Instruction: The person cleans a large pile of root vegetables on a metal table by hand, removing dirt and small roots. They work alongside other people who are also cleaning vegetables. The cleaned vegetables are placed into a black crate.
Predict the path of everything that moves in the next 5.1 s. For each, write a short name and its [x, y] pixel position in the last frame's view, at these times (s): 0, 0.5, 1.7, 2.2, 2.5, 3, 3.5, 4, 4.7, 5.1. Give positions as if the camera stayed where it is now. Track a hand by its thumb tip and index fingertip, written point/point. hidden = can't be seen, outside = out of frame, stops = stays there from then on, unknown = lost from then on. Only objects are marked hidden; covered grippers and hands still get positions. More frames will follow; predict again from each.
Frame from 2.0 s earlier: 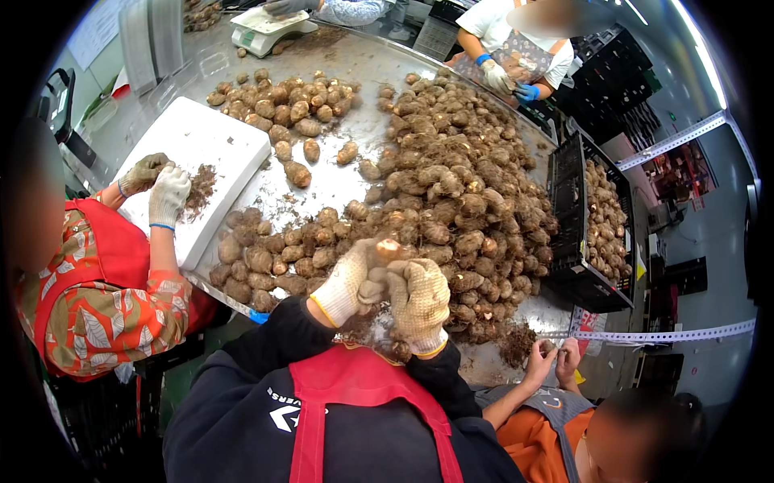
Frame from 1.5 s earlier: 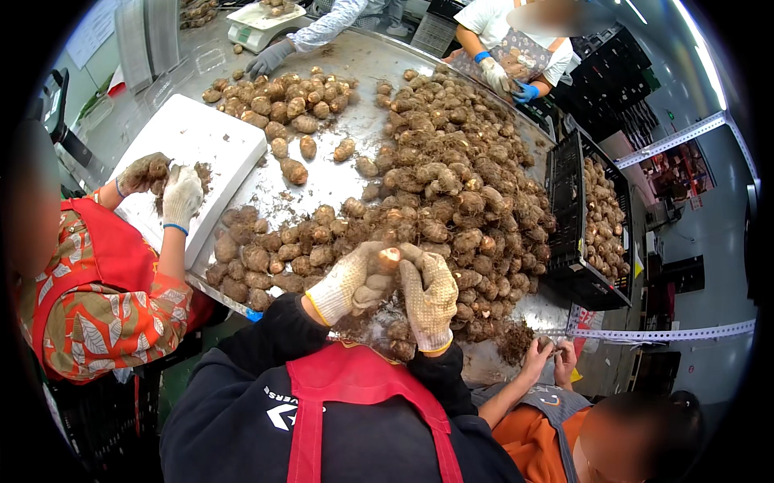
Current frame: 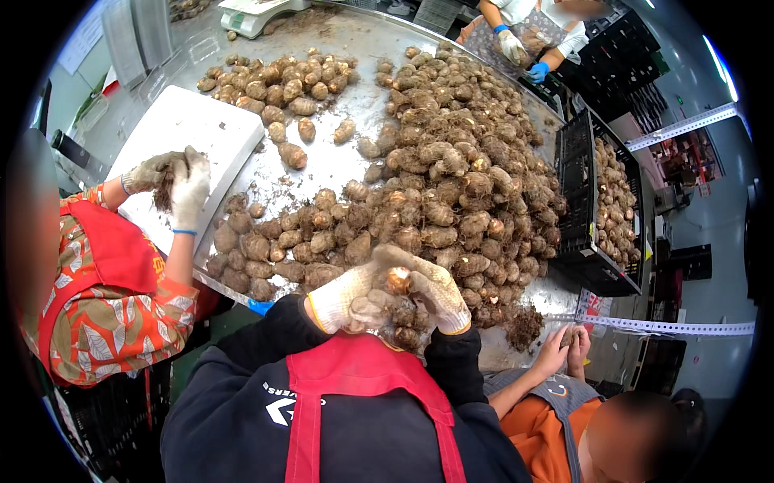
brown taro root: [394, 281] [386, 277] [398, 265] [392, 269] [393, 282] [385, 262] [386, 259] [383, 261] [382, 263] [375, 255]
left hand: [376, 249]/[402, 274] [375, 249]/[396, 276] [391, 251]/[398, 240] [393, 265]/[394, 251] [398, 283]/[397, 266] [378, 238]/[391, 254] [379, 241]/[393, 264] [377, 241]/[393, 260] [378, 234]/[398, 262] [366, 226]/[384, 250]
right hand: [406, 274]/[387, 251] [389, 254]/[376, 252] [397, 279]/[407, 247] [407, 263]/[395, 256] [397, 275]/[391, 265] [391, 276]/[400, 243] [403, 264]/[402, 260] [391, 266]/[399, 245] [397, 270]/[403, 250] [432, 275]/[432, 260]

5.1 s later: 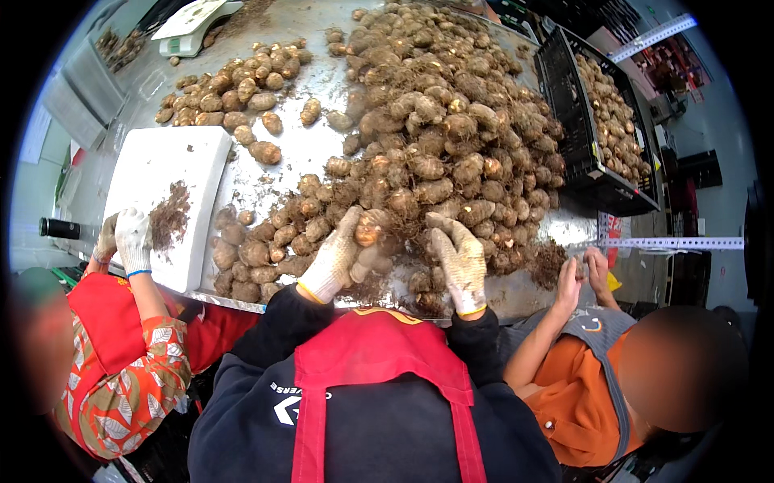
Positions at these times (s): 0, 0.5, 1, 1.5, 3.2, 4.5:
brown taro root: [369, 229] [392, 251] [285, 133] hidden hidden hidden
oblong taro root with pale tip: [420, 283] [420, 283] [420, 283] [418, 280] [404, 264] [410, 245]
left hand: [352, 202]/[377, 222] [374, 236]/[384, 255] [271, 110]/[295, 116] [361, 190]/[380, 201] [387, 245]/[392, 242] [400, 221]/[413, 233]
right hand: [434, 235]/[431, 219] [403, 260]/[409, 261] [436, 277]/[439, 263] [413, 286]/[424, 267] [389, 276]/[409, 248] [429, 231]/[420, 212]

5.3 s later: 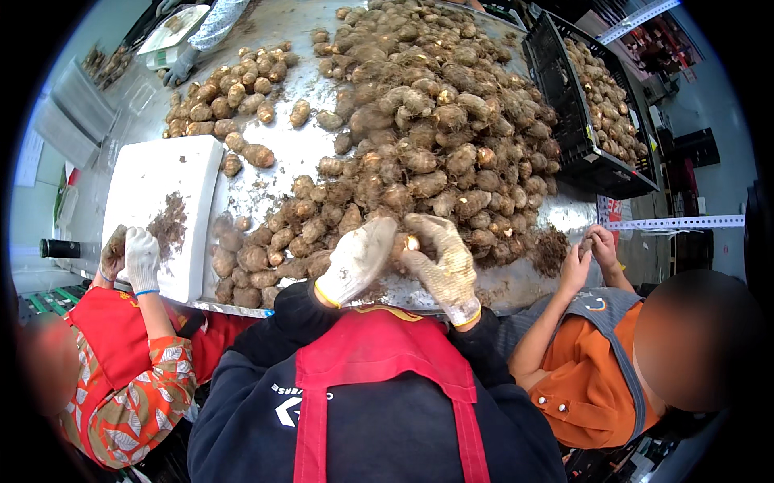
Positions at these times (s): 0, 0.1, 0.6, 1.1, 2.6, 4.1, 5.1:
oblong taro root with pale tip: [405, 248] [401, 251] [405, 261] [422, 245] [410, 265] [402, 245] [398, 253]
left hand: [386, 248]/[393, 226] [387, 245]/[389, 231] [392, 252]/[388, 248] [392, 240]/[393, 227] [413, 287]/[414, 247] [383, 234]/[402, 245] [381, 229]/[404, 246]
right hand: [408, 249]/[411, 226] [402, 249]/[405, 230] [418, 247]/[413, 241] [440, 245]/[421, 230] [416, 250]/[413, 233] [419, 252]/[428, 221] [417, 255]/[420, 230]

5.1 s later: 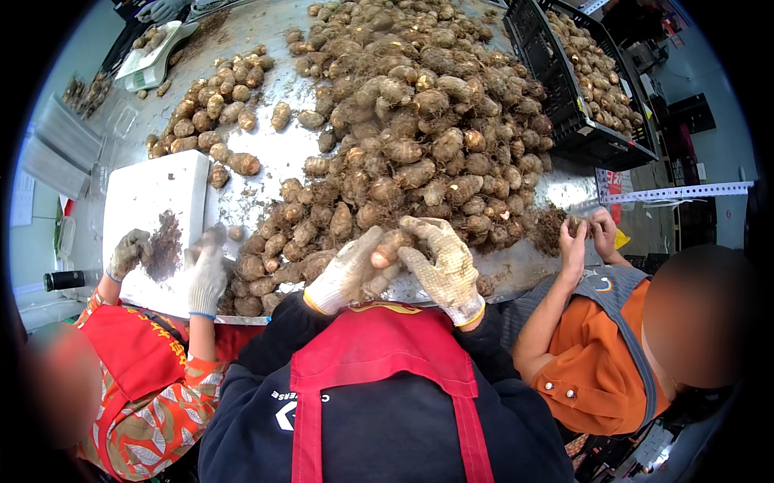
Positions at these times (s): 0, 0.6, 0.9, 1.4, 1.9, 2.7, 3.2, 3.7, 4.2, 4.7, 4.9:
oblong taro root with pale tip: [389, 249] [388, 245] [391, 245] [390, 254] [384, 246] [383, 247] [385, 249] [383, 247] [205, 93] hidden hidden
left hand: [370, 226]/[395, 241] [370, 223]/[386, 249] [376, 228]/[388, 252] [370, 230]/[396, 246] [363, 222]/[394, 234] [367, 228]/[394, 240] [368, 227]/[394, 244] [366, 227]/[394, 241] [193, 109]/[222, 97] [345, 207]/[361, 209] [369, 241]/[380, 229]
right hand: [409, 249]/[409, 224] [414, 242]/[419, 239] [414, 244]/[408, 244] [411, 242]/[412, 231] [398, 253]/[403, 254] [409, 241]/[413, 234] [402, 246]/[405, 224] [414, 246]/[412, 230] [422, 258]/[427, 244] [398, 268]/[407, 236] [396, 264]/[402, 223]

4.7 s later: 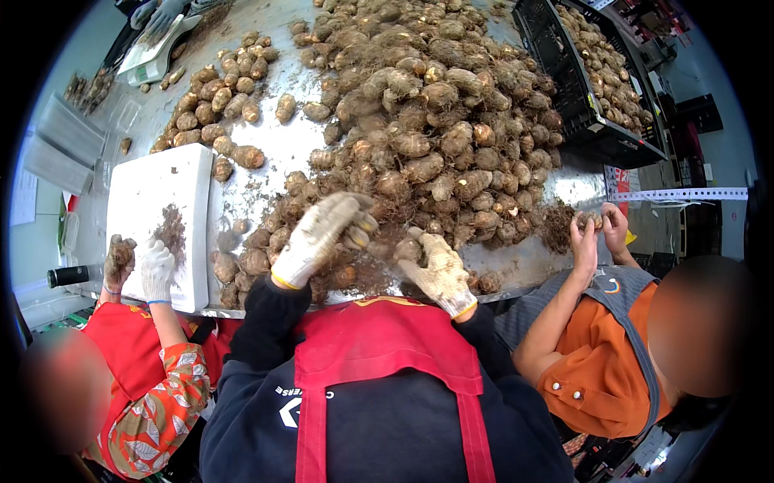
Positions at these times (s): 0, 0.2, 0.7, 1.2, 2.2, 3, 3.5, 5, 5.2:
round hairy taro root: [409, 251] [401, 243] [395, 240] [390, 244] [388, 246] [391, 253] [399, 254] [402, 249] [400, 229]
left hand: [351, 200]/[368, 202] [375, 235]/[386, 223] [379, 225]/[401, 224] [376, 223]/[395, 228] [379, 222]/[392, 215] [382, 235]/[395, 258] [403, 255]/[410, 258] [392, 237]/[401, 229] [403, 243]/[395, 211]
right hand: [404, 262]/[414, 231] [402, 259]/[409, 217] [423, 236]/[420, 232] [396, 247]/[402, 224] [371, 255]/[386, 200] [394, 228]/[378, 214] [386, 210]/[378, 205] [399, 201]/[388, 195] [426, 212]/[402, 203]

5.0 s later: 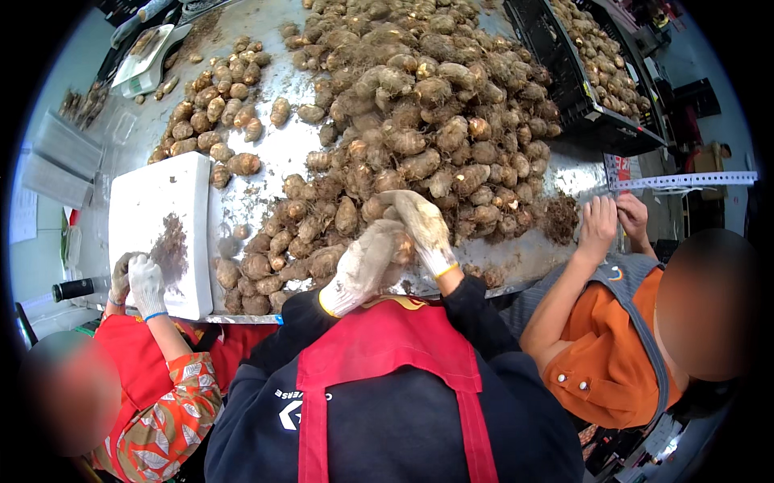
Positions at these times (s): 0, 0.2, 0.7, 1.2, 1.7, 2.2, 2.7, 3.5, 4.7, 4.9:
round hairy taro root: [403, 248] [399, 228] [404, 240] [413, 239] [421, 239] [423, 239] [420, 252] [420, 255] [400, 235] [398, 233]
left hand: [392, 237]/[401, 228] [403, 242]/[394, 210] [411, 253]/[405, 213] [413, 230]/[418, 212] [387, 207]/[401, 198] [406, 243]/[407, 231] [410, 242]/[413, 235] [403, 245]/[405, 239] [375, 216]/[404, 221] [373, 213]/[401, 213]
right hand: [398, 200]/[387, 195] [425, 210]/[401, 202] [423, 230]/[397, 216] [434, 220]/[406, 211] [405, 248]/[437, 213] [451, 211]/[423, 216] [434, 223]/[407, 225] [441, 227]/[421, 222] [425, 225]/[416, 203] [418, 234]/[418, 207]

